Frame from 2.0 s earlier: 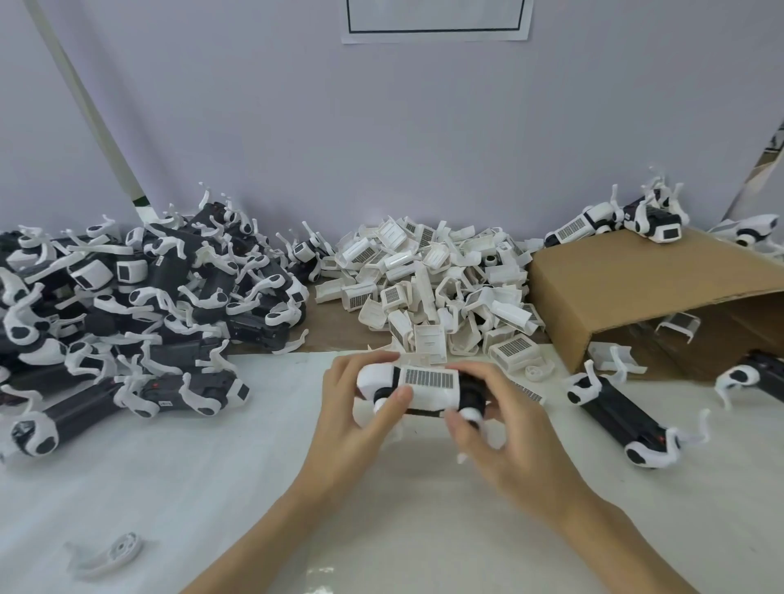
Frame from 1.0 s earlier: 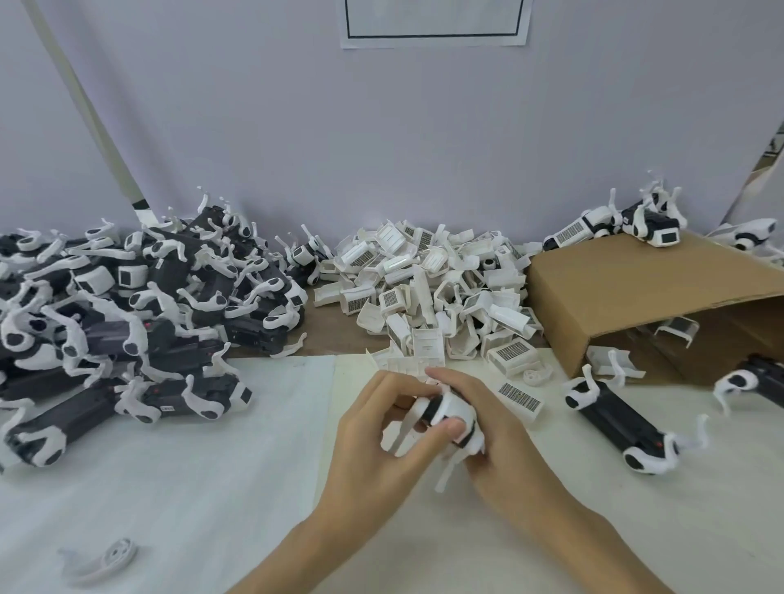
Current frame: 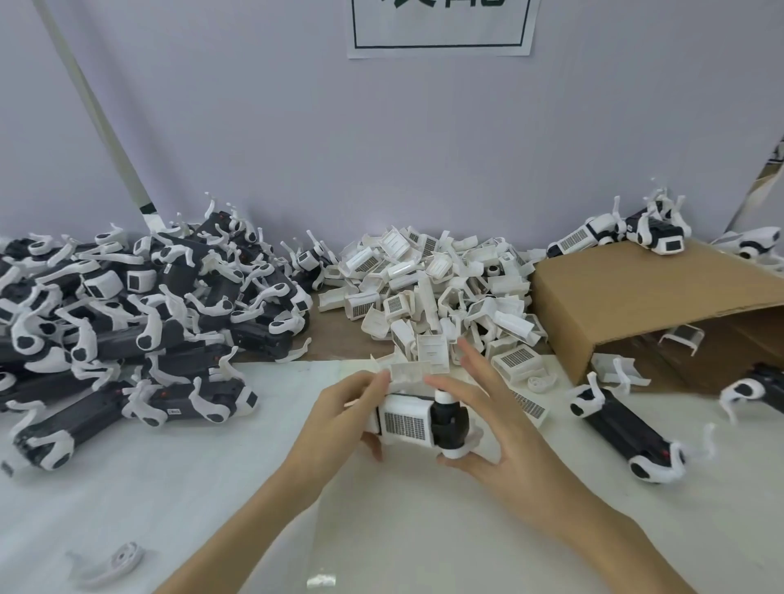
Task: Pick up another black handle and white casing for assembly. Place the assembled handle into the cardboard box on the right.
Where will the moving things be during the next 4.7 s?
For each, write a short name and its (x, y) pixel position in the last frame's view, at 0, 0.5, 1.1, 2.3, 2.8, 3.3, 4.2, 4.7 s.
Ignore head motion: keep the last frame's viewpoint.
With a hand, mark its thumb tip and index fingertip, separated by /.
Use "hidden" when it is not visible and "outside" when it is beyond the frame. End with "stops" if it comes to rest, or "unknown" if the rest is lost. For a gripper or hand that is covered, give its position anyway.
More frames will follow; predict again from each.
black and white robot dog toy: (419, 420) (423, 409) (445, 421) hidden hidden hidden hidden hidden
black and white robot dog toy: (260, 339) (260, 339) (260, 339) (260, 339) (298, 335) (432, 393) (427, 384) (459, 374)
left hand: (384, 362)/(408, 387) (394, 374)/(403, 372) (432, 458)/(417, 376) (360, 381)/(354, 364) (342, 382)/(323, 352) (405, 397)/(395, 393) (408, 427)/(398, 364) (376, 381)/(402, 371)
right hand: (440, 454)/(427, 379) (437, 407)/(456, 372) (488, 374)/(447, 436) (516, 352)/(472, 361) (493, 371)/(458, 383) (463, 399)/(448, 364) (500, 374)/(472, 352) (499, 377)/(488, 364)

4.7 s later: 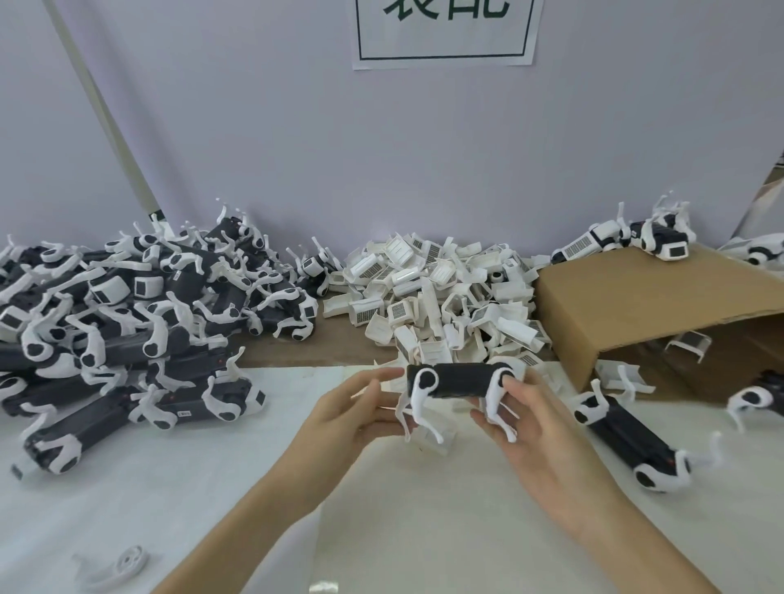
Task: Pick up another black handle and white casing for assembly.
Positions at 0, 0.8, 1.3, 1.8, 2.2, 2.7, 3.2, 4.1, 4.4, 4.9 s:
black and white robot dog toy: (459, 381) (414, 369) (436, 399) (438, 403) (425, 398) (425, 413) (411, 391) (415, 409) (428, 425) (422, 424)
white vented casing: (432, 435) (432, 435) (432, 435) (432, 435) (432, 435) (432, 435) (432, 435) (487, 402) (482, 416) (497, 422)
left hand: (379, 387)/(404, 377) (394, 404)/(405, 380) (460, 469)/(431, 365) (380, 366)/(417, 370) (399, 410)/(405, 364) (398, 441)/(398, 369) (368, 374)/(377, 355) (381, 393)/(384, 382) (398, 408)/(397, 385) (390, 405)/(393, 386)
right hand: (501, 384)/(491, 370) (483, 392)/(458, 365) (457, 432)/(450, 389) (452, 426)/(462, 388) (450, 433)/(445, 381) (452, 446)/(457, 372) (472, 394)/(446, 385) (499, 387)/(481, 373) (487, 393)/(470, 389) (491, 404)/(488, 397)

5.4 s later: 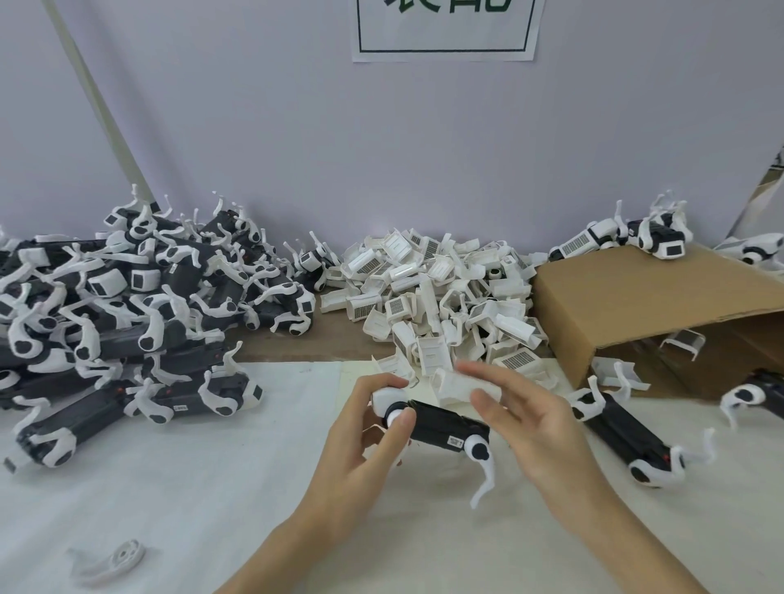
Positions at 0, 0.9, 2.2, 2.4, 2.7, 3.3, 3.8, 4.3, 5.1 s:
black and white robot dog toy: (435, 426) (432, 432) (431, 437) (431, 436) (437, 437) (437, 429) (433, 435) (430, 435) (419, 412)
white vented casing: (467, 387) (435, 416) (437, 422) (435, 423) (448, 423) (442, 432) (436, 440) (433, 436) (420, 414)
left hand: (409, 413)/(405, 381) (428, 433)/(423, 402) (434, 438)/(428, 400) (434, 439)/(427, 406) (435, 444)/(430, 411) (424, 429)/(416, 390) (413, 425)/(419, 400) (422, 431)/(424, 399) (411, 421)/(405, 382)
right hand: (471, 393)/(463, 366) (429, 449)/(441, 399) (432, 458)/(424, 396) (430, 455)/(424, 398) (461, 420)/(434, 390) (444, 438)/(451, 409) (442, 434)/(436, 396) (438, 440)/(439, 381) (435, 434)/(463, 350)

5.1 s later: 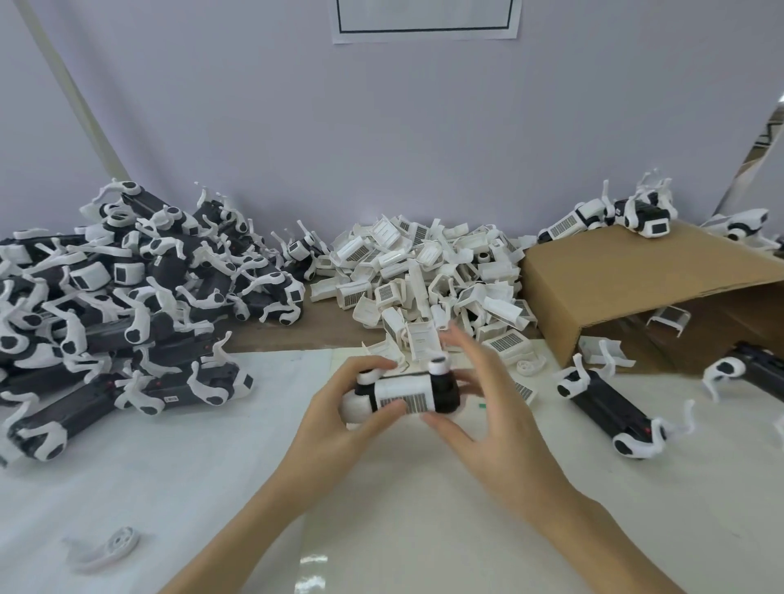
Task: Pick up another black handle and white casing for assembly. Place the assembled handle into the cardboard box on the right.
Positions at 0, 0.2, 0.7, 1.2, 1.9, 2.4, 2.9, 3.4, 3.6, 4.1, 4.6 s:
black and white robot dog toy: (407, 393) (399, 390) (420, 392) (412, 387) (419, 401) (428, 377) (409, 388) (443, 380) (432, 401) (429, 378) (732, 198)
white vented casing: (405, 394) (397, 391) (408, 401) (415, 392) (426, 406) (429, 375) (420, 377) (447, 368) (435, 386) (430, 358) hidden
left hand: (399, 403)/(392, 365) (388, 380)/(384, 364) (418, 417)/(410, 377) (423, 410)/(416, 382) (415, 411)/(408, 375) (385, 364)/(372, 369) (425, 433)/(398, 359) (420, 406)/(415, 371) (408, 406)/(399, 345) (397, 394)/(375, 339) (361, 387)/(360, 366)
right hand: (423, 414)/(448, 332) (427, 412)/(445, 364) (434, 409)/(438, 363) (434, 401)/(431, 372) (440, 416)/(419, 366) (450, 394)/(446, 349) (444, 385)/(442, 412) (463, 386)/(448, 400) (459, 393)/(438, 411) (442, 387)/(437, 368) (520, 305)/(469, 327)

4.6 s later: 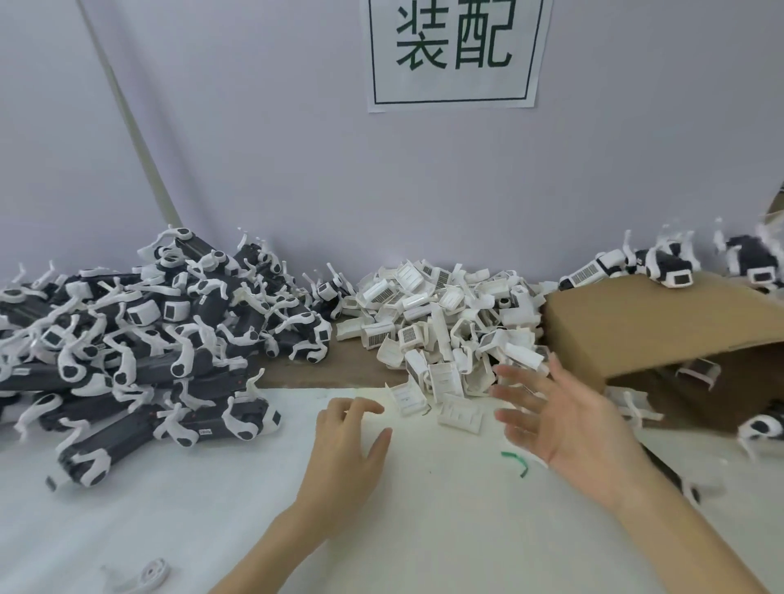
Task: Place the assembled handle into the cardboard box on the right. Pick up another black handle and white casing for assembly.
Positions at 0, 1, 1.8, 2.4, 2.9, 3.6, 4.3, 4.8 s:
black and white robot dog toy: (750, 257) (764, 289) stops
black and white robot dog toy: (298, 337) (383, 356) (443, 426) (449, 447) (432, 431) (449, 437) (464, 440) (443, 424)
left hand: (385, 429)/(384, 407) (371, 394)/(365, 396) (431, 436)/(376, 367) (430, 484)/(437, 413) (406, 418)/(412, 414) (431, 460)/(427, 392) (454, 467)/(451, 419) (379, 389)/(404, 420)
right hand: (542, 355)/(491, 374) (508, 398)/(474, 414) (471, 416)/(458, 407) (497, 399)/(450, 435) (471, 429)/(450, 413) (476, 415)/(449, 426) (488, 425)/(483, 390) (471, 423)/(465, 397)

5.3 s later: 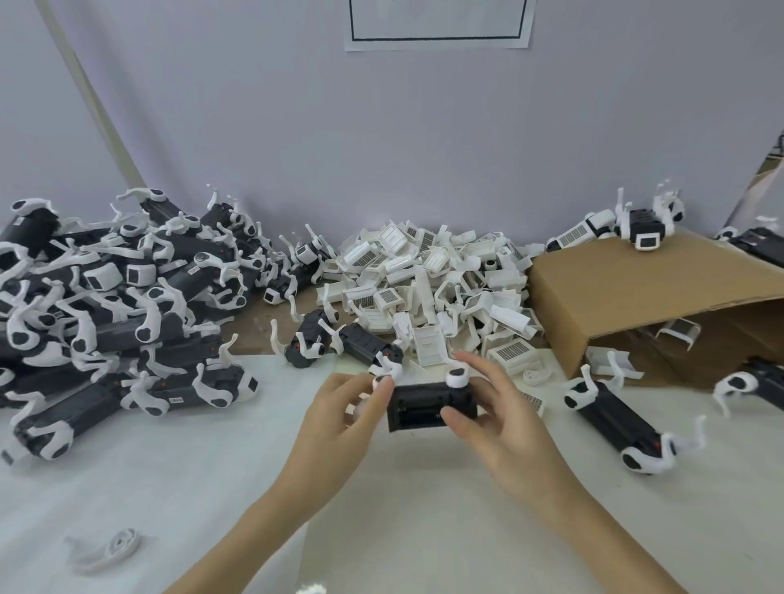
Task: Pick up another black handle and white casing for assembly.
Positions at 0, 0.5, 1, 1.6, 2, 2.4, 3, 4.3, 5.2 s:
black and white robot dog toy: (426, 403) (422, 397) (433, 403) (420, 411) (408, 380) (409, 391) (392, 397) (411, 412) (418, 421)
white vented casing: hidden hidden hidden hidden hidden hidden (468, 384) (494, 382) (433, 410)
left hand: (381, 376)/(396, 399) (395, 379)/(390, 382) (445, 440)/(419, 351) (365, 363)/(407, 390) (382, 364)/(385, 368) (389, 374)/(388, 382) (378, 377)/(360, 390) (398, 400)/(383, 390) (402, 416)/(397, 380)
right hand: (442, 413)/(454, 354) (441, 400)/(438, 367) (438, 451)/(438, 382) (440, 421)/(447, 378) (472, 379)/(437, 369) (446, 388)/(432, 373) (488, 410)/(479, 375) (515, 356)/(486, 346) (420, 431)/(421, 386)

